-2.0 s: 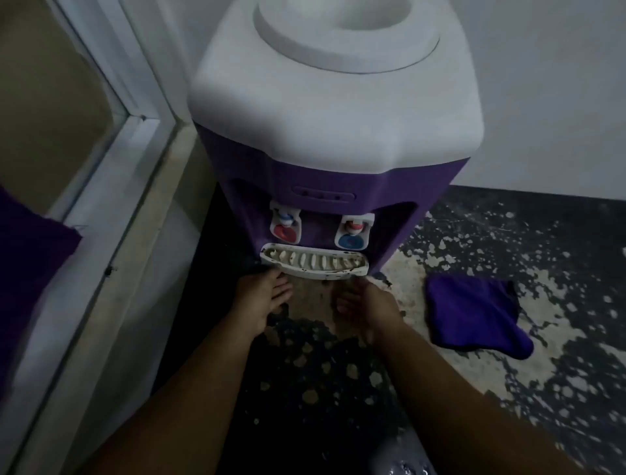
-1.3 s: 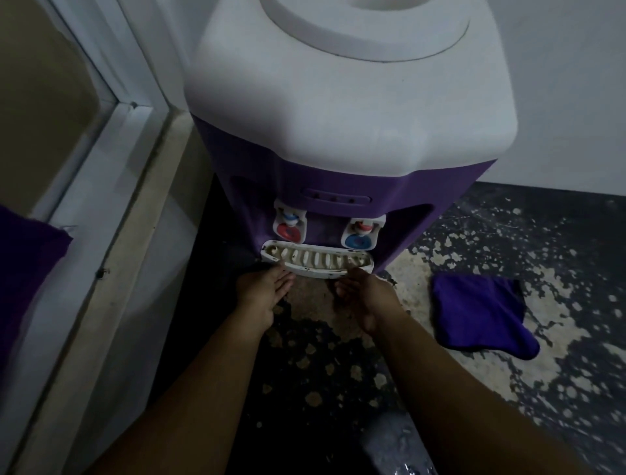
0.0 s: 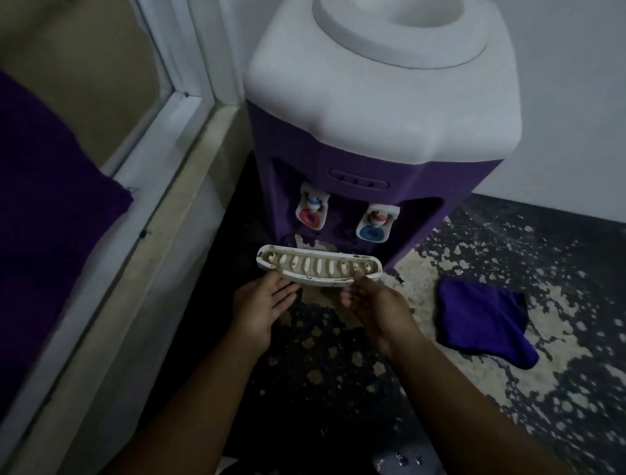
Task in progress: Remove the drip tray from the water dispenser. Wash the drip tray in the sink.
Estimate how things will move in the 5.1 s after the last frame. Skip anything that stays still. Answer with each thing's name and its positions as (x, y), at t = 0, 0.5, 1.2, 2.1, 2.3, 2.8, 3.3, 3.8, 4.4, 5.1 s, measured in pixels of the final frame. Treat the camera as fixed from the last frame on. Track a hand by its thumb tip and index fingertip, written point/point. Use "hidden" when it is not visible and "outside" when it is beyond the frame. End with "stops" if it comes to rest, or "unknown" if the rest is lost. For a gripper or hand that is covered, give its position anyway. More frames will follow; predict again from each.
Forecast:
white slotted drip tray: (319, 266) (288, 330) outside hidden hidden hidden hidden hidden hidden hidden
left hand: (282, 269)/(289, 272) (242, 362)/(250, 348) outside unknown
right hand: (357, 273)/(348, 276) (338, 316)/(324, 324) outside unknown

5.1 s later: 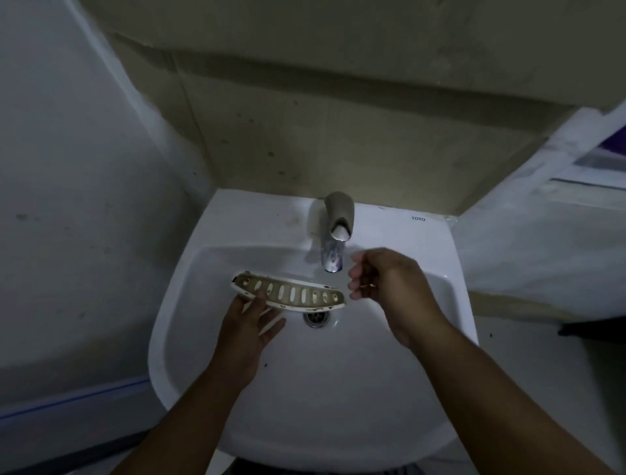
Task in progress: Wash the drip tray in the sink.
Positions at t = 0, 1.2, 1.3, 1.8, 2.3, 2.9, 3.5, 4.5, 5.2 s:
white slotted drip tray: (289, 294) (280, 277) (282, 278) (311, 290) (320, 295) (316, 301) (330, 324) (334, 328) (321, 327)
chrome faucet lever: (339, 215) (339, 215) (339, 215) (340, 215) (341, 202) stops
left hand: (262, 295)/(264, 285) (293, 289)/(280, 274) (295, 291)/(281, 274) (292, 286)/(293, 284) (297, 293)/(303, 294) (309, 293)/(319, 295) (313, 296)/(321, 297) (313, 297)/(324, 301) (284, 279)/(320, 288)
right hand: (371, 261)/(352, 263) (356, 244)/(336, 245) (355, 244)/(336, 245) (355, 236)/(339, 243) (361, 204)/(345, 214) (328, 291)/(331, 288) (313, 286)/(315, 303) (314, 278)/(310, 291) (311, 272)/(308, 289)

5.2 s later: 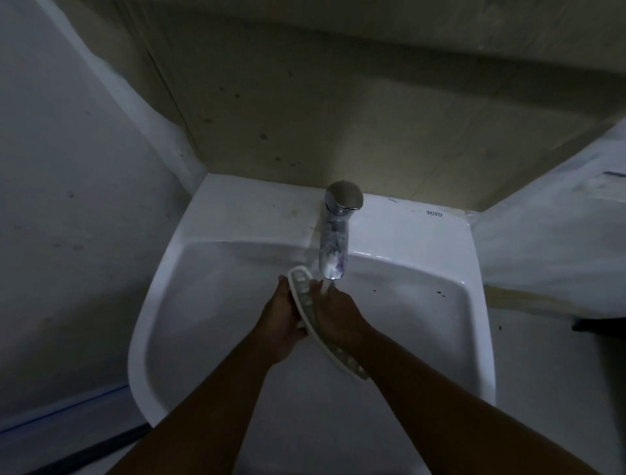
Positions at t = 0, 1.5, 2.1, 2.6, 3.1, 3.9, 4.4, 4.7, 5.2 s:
white slotted drip tray: (319, 330) (302, 297) (290, 302) (285, 299) (278, 282) (276, 292) (283, 295) (283, 295) (294, 296)
left hand: (281, 276)/(320, 285) (260, 276)/(295, 270) (244, 281)/(267, 278) (214, 284)/(250, 273) (214, 257)/(259, 248) (214, 280)/(253, 267) (235, 278)/(258, 273) (234, 279)/(262, 271) (244, 278)/(279, 272)
right hand: (308, 273)/(307, 287) (307, 283)/(311, 280) (338, 283)/(344, 293) (336, 289)/(329, 294) (321, 290)/(305, 289) (331, 288)/(319, 293) (331, 296)/(338, 279) (318, 317)/(318, 305) (311, 305)/(322, 313)

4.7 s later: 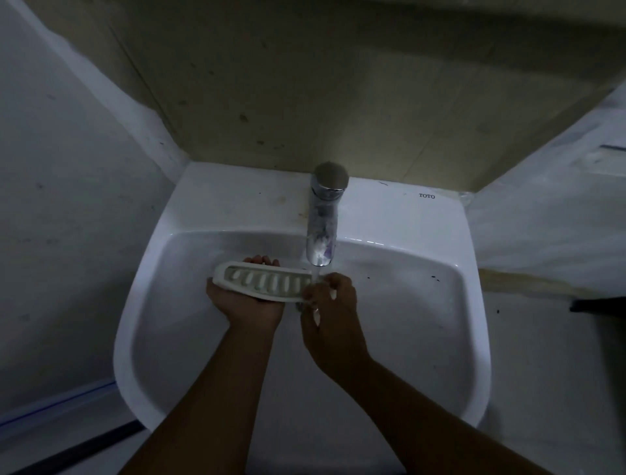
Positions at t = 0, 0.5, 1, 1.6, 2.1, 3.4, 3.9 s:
white slotted drip tray: (274, 284) (285, 285) (278, 294) (289, 288) (298, 281) (291, 293) (299, 288)
left hand: (223, 270)/(250, 261) (233, 268)/(268, 261) (221, 276)/(258, 270) (250, 270)/(278, 266) (254, 261)/(294, 257) (255, 273)/(286, 275) (252, 270)/(295, 264)
right hand: (310, 305)/(310, 293) (304, 294)/(316, 302) (296, 311)/(292, 305) (308, 308)/(312, 301) (304, 294)/(306, 288) (296, 312)/(291, 290) (292, 308)/(308, 291)

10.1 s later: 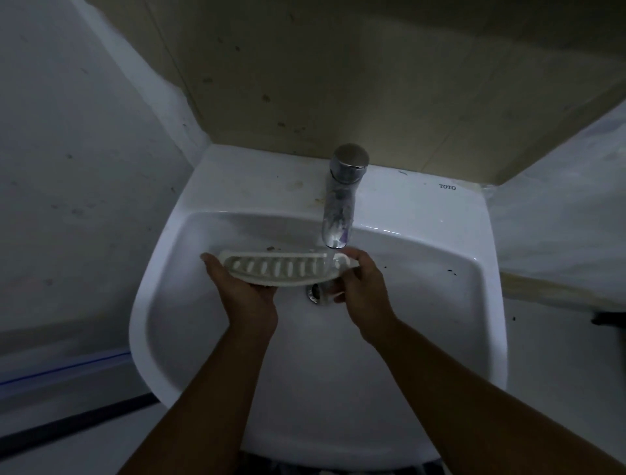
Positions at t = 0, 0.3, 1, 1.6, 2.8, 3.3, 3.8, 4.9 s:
white slotted drip tray: (288, 268) (313, 275) (311, 283) (304, 282) (321, 279) (311, 288) (318, 277) (314, 279)
left hand: (210, 255)/(235, 242) (244, 269)/(271, 259) (291, 268)/(276, 265) (252, 268)/(271, 300) (264, 272)/(283, 314) (266, 269)/(281, 320) (278, 255)/(287, 286) (265, 252)/(291, 277)
right hand: (343, 263)/(336, 256) (324, 266)/(354, 256) (353, 276)/(333, 272) (356, 255)/(331, 267) (319, 272)/(316, 276) (354, 257)/(333, 267) (297, 269)/(300, 276) (352, 255)/(324, 264)

